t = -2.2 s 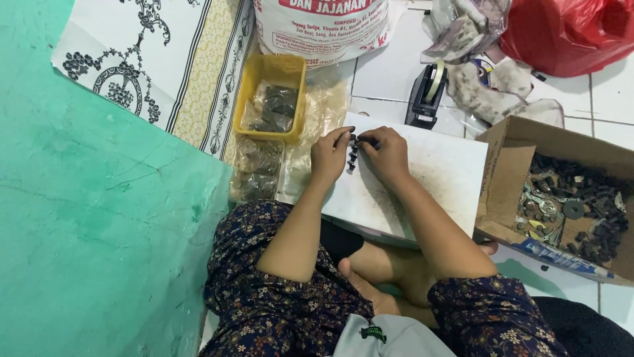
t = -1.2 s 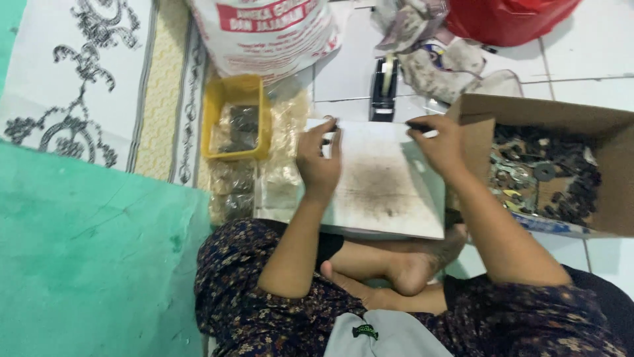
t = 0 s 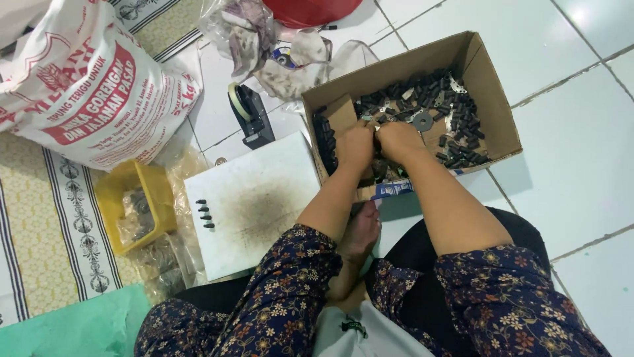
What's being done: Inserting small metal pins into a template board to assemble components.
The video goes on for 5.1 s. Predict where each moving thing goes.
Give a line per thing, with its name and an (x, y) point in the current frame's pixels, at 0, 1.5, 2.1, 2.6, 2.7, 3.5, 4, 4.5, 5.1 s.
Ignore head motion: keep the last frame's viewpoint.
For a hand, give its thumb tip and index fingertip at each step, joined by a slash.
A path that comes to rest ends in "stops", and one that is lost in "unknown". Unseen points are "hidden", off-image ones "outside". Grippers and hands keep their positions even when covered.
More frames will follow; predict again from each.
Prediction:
small black component: hidden (310, 199) (292, 232) (296, 232) (300, 233) (305, 233) (245, 231) (184, 204) (182, 198)
left hand: (366, 136)/(370, 131) (314, 212)/(306, 198) (295, 243)/(288, 229) (295, 242)/(290, 228) (295, 242)/(291, 229) (297, 244)/(293, 234) (237, 245)/(234, 235) (156, 217)/(159, 206) (159, 208)/(167, 199)
right hand: (386, 145)/(390, 141) (321, 203)/(323, 192) (297, 239)/(296, 231) (300, 243)/(299, 233) (299, 242)/(299, 234) (301, 238)/(302, 230) (247, 240)/(251, 227) (184, 209)/(184, 203) (187, 200)/(181, 196)

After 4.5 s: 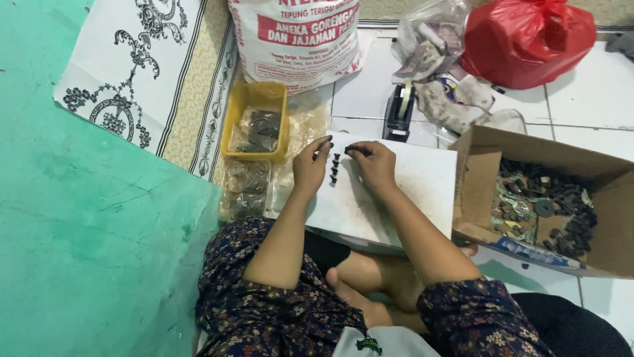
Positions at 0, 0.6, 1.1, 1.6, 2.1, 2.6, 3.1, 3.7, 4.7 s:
left hand: (326, 144)/(330, 138) (324, 139)/(329, 135) (398, 135)/(398, 124) (539, 215)/(544, 213) (529, 205)/(530, 202) (531, 198)/(537, 198) (523, 199)/(530, 195) (519, 197)/(526, 191) (490, 217)/(487, 214)
right hand: (351, 153)/(353, 149) (347, 148)/(345, 141) (457, 163)/(458, 154) (562, 226)/(566, 219) (555, 233)/(546, 225) (534, 225)/(533, 223) (519, 218)/(519, 220) (582, 214)/(585, 220) (518, 225)/(521, 217)

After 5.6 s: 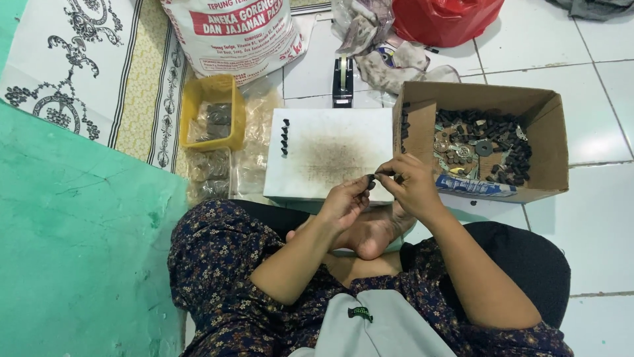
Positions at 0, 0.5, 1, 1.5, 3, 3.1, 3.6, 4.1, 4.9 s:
small black component: (371, 180) (369, 183) (375, 184) (371, 184) (288, 150) (288, 150) (284, 148) (286, 150) (289, 153)
left hand: (365, 177)/(368, 180) (365, 178)/(369, 182) (366, 180)/(369, 182) (362, 180)/(367, 183) (264, 142)/(269, 150) (251, 133)/(254, 140) (252, 131)/(259, 131) (307, 127)/(307, 120) (451, 130)/(454, 130)
right hand: (380, 174)/(379, 173) (378, 182)/(377, 177) (376, 180)/(377, 177) (371, 179)/(372, 176) (282, 150)/(283, 143) (282, 150)/(281, 144) (279, 151)/(278, 144) (311, 153)/(317, 149) (470, 150)/(467, 141)

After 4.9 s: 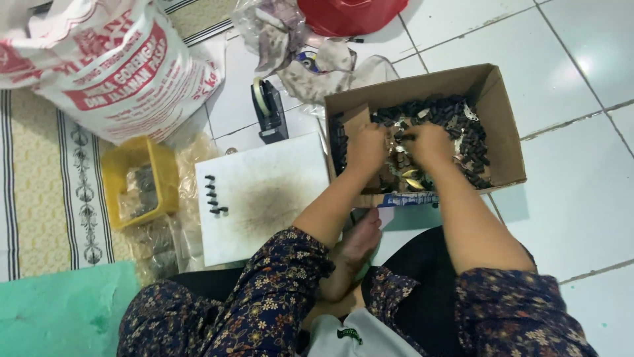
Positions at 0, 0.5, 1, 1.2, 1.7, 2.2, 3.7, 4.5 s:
small black component: hidden hidden hidden hidden (334, 197) (305, 221) (309, 224) (283, 213)
left hand: (380, 137)/(383, 135) (377, 123)/(382, 118) (378, 119)/(380, 117) (391, 123)/(390, 120) (339, 205)/(332, 193) (306, 228)/(303, 219) (304, 236)/(292, 214) (275, 226)/(272, 216)
right hand: (410, 146)/(405, 136) (393, 133)/(390, 132) (420, 120)/(421, 118) (433, 110)/(433, 107) (348, 178)/(348, 170) (306, 224)/(302, 221) (314, 226)/(316, 220) (283, 229)/(284, 214)

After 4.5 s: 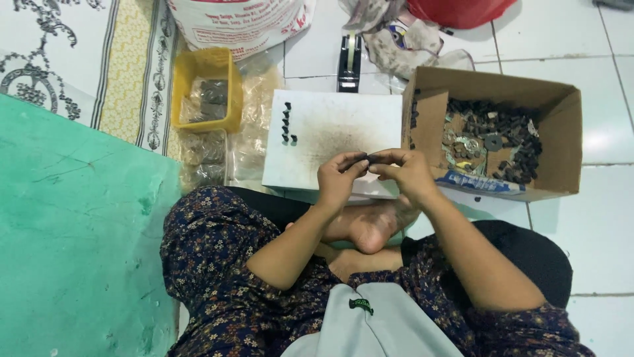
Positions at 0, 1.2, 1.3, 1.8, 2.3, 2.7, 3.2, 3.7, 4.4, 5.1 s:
small black component: (369, 159) (289, 124) (288, 124) (294, 129) stops
small black component: hidden hidden hidden hidden hidden hidden hidden hidden (479, 114) (448, 141)
left hand: (365, 164)/(363, 156) (268, 113)/(271, 99) (269, 113)/(269, 97) (375, 123)/(384, 113) (466, 131)/(469, 130) (464, 124)/(472, 121) (470, 126)/(473, 122) (465, 129)/(467, 125) (463, 131)/(466, 120) (429, 154)/(429, 143)
right hand: (372, 169)/(374, 158) (288, 123)/(288, 119) (291, 123)/(288, 118) (413, 123)/(411, 116) (499, 146)/(498, 138) (469, 143)/(467, 136) (491, 140)/(497, 137) (495, 153)/(496, 145) (471, 132)/(468, 128) (462, 136)/(467, 129)

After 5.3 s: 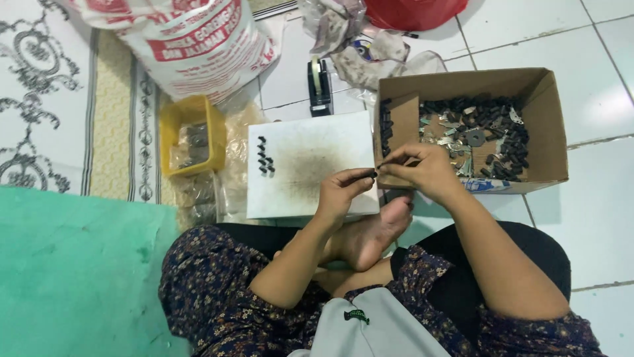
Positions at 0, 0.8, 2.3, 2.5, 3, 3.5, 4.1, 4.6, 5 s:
small black component: (372, 174) (363, 199) (278, 167) (262, 156) (256, 147) (261, 155) stops
left hand: (370, 182)/(367, 171) (357, 205)/(356, 197) (254, 182)/(250, 170) (232, 170)/(229, 156) (231, 162)/(231, 142) (228, 160)/(223, 142) (391, 152)/(396, 141) (420, 142)/(426, 135) (413, 139)/(420, 123)
right hand: (386, 171)/(387, 161) (371, 206)/(370, 197) (271, 175)/(275, 166) (255, 163)/(255, 155) (254, 151)/(251, 146) (270, 151)/(264, 146) (472, 132)/(473, 124) (475, 148)/(473, 145) (446, 139)/(439, 131)

